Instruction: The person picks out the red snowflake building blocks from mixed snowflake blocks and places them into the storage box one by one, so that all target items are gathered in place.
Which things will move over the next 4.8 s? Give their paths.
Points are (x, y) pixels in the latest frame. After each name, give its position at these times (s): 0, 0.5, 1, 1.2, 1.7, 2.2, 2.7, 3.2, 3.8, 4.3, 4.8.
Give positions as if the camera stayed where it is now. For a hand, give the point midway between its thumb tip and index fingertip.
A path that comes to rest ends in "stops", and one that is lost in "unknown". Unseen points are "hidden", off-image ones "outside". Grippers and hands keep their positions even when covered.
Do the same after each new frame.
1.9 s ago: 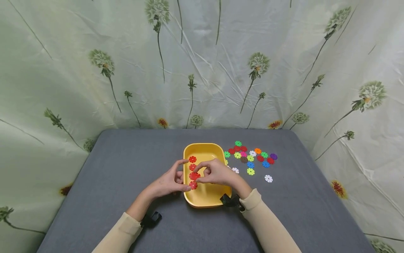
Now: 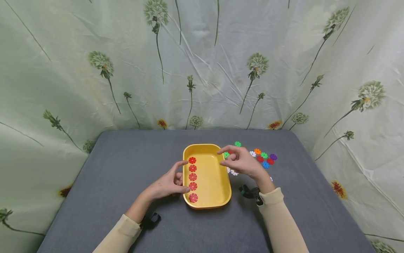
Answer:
red snowflake block: (260, 159) (260, 159) (260, 159) (260, 159) (260, 159) (259, 158) (259, 158) (260, 159) (253, 148) (225, 136) (198, 152)
right hand: (218, 160) (257, 143) (264, 150) (262, 154) (261, 160) (260, 159) (258, 159) (259, 160) (251, 150) (222, 138) (196, 152)

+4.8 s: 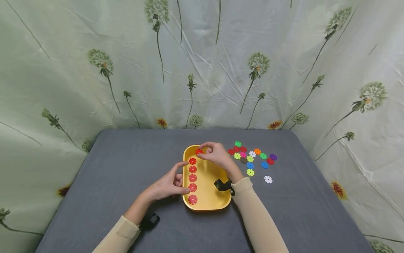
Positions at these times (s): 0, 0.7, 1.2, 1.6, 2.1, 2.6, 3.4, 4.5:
red snowflake block: (199, 152) (201, 159) stops
right hand: (196, 152) (197, 160) (197, 161) (197, 151) (231, 138) (231, 148) (229, 152) (225, 149)

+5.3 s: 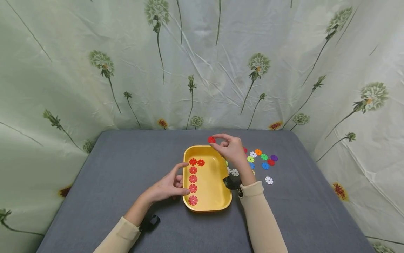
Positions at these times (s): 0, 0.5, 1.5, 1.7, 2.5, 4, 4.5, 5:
red snowflake block: (211, 140) (201, 160) (202, 167) stops
right hand: (209, 142) (198, 161) (198, 170) (198, 171) (217, 147) (272, 160) (270, 162) (269, 163)

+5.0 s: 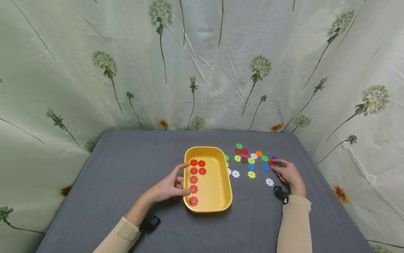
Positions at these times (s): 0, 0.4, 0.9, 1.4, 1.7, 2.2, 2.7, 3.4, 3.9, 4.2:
red snowflake block: (272, 163) (272, 162) (271, 155) (256, 146) (241, 144) (214, 148) (197, 166) (198, 178) (194, 174) (194, 174)
right hand: (270, 165) (271, 164) (270, 156) (254, 147) (239, 145) (214, 151) (197, 168) (198, 180) (197, 177) (206, 162)

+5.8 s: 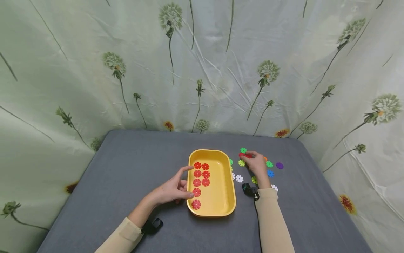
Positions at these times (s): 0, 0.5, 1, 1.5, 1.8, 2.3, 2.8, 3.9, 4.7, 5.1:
yellow storage box: (211, 183) (211, 181) (208, 177) (209, 173) stops
red snowflake block: (242, 155) (242, 155) (242, 155) (242, 153) (242, 148) (231, 141) (207, 161) (204, 181) stops
left hand: (191, 182) (191, 179) (188, 173) (189, 168) stops
right hand: (243, 155) (242, 156) (241, 157) (242, 154) (241, 149) (230, 143) (207, 163) (203, 180) (229, 152) (251, 146)

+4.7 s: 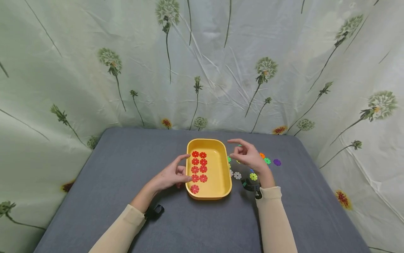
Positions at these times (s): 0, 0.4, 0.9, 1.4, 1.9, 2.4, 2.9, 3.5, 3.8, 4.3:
right hand: (228, 150) (249, 143) (249, 150) (248, 152) (248, 153) (246, 155) (248, 157) (248, 156) (248, 154) (245, 149)

